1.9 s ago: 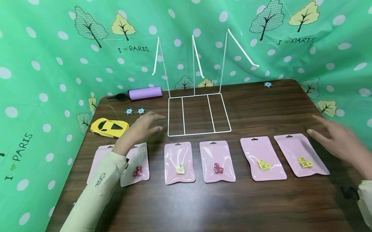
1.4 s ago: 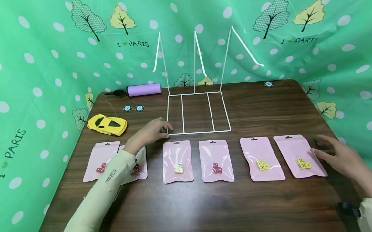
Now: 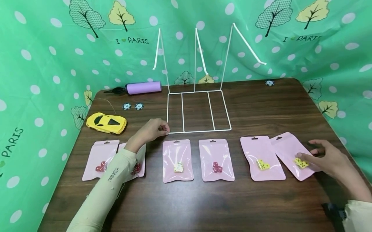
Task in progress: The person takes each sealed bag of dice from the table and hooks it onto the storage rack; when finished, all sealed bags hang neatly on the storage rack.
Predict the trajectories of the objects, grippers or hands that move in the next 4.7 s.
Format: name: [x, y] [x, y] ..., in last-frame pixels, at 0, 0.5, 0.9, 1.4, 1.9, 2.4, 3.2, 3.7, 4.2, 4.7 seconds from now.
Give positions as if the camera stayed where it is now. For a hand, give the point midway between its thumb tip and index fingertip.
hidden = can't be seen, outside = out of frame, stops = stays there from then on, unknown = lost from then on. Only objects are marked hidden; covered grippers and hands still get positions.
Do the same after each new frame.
pink bag of yellow dice: [295, 155] [297, 156] [298, 147] [295, 106] [277, 93] [260, 88] [257, 84] [240, 61] [232, 48] [232, 48]
right hand: [315, 148] [317, 152] [315, 144] [319, 105] [302, 93] [281, 86] [279, 80] [259, 57] [270, 59] [303, 89]

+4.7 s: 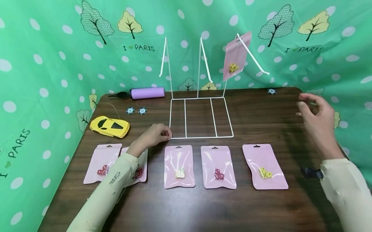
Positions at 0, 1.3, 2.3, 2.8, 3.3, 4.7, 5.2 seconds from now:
pink bag of yellow dice: [264, 166] [264, 166] [264, 166] [263, 162] [272, 147] [278, 114] [269, 103]
right hand: [305, 98] [289, 160] [280, 165] [281, 160] [293, 146] [304, 116] [294, 104]

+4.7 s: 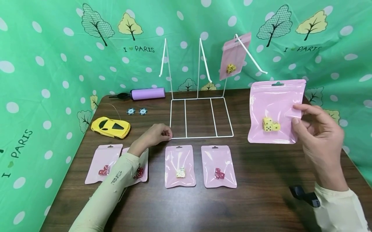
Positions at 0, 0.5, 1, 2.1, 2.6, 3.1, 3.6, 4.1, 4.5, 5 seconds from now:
pink bag of yellow dice: [276, 112] [268, 102] [260, 97] [243, 72] [240, 71] [239, 67] stops
right hand: [302, 114] [292, 102] [284, 97] [262, 70] [262, 71] [272, 86] [281, 116] [277, 140] [267, 151] [249, 160]

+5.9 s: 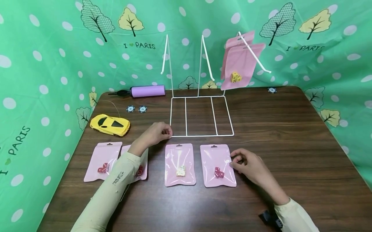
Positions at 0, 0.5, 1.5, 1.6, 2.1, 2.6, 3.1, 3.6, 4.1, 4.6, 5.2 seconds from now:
pink bag of red dice: [218, 166] [216, 167] [218, 163] [219, 160] [225, 144] [226, 126] [221, 115] [216, 106] [213, 104] [208, 87] [205, 73]
right hand: [237, 161] [235, 163] [234, 157] [235, 155] [243, 141] [251, 124] [249, 112] [241, 100] [238, 98] [231, 82] [226, 68]

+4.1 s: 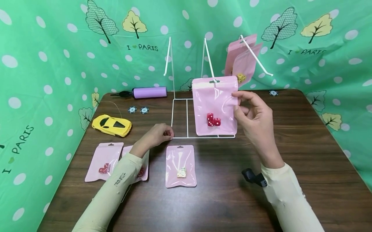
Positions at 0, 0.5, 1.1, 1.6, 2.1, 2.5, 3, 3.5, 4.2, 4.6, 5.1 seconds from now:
pink bag of red dice: [215, 106] [210, 89] [207, 75] [206, 70] stops
left hand: [177, 138] [177, 139] [177, 139] [177, 139] [177, 139] [177, 139] [175, 139] [163, 139] [118, 154] [101, 157] [99, 160]
right hand: [239, 100] [233, 84] [228, 70] [228, 64] [235, 79] [248, 94] [250, 114] [244, 130] [239, 136] stops

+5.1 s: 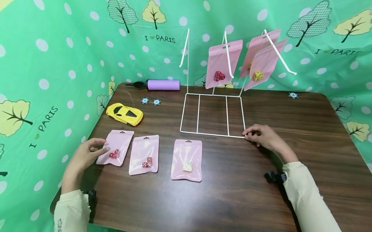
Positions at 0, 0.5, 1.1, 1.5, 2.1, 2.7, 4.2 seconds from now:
pink bag of red dice: [115, 148] [117, 149] [117, 151] [115, 151] [109, 143] [143, 103] [184, 81]
left hand: [111, 147] [114, 151] [113, 155] [110, 156] [105, 148] [136, 113] [179, 89]

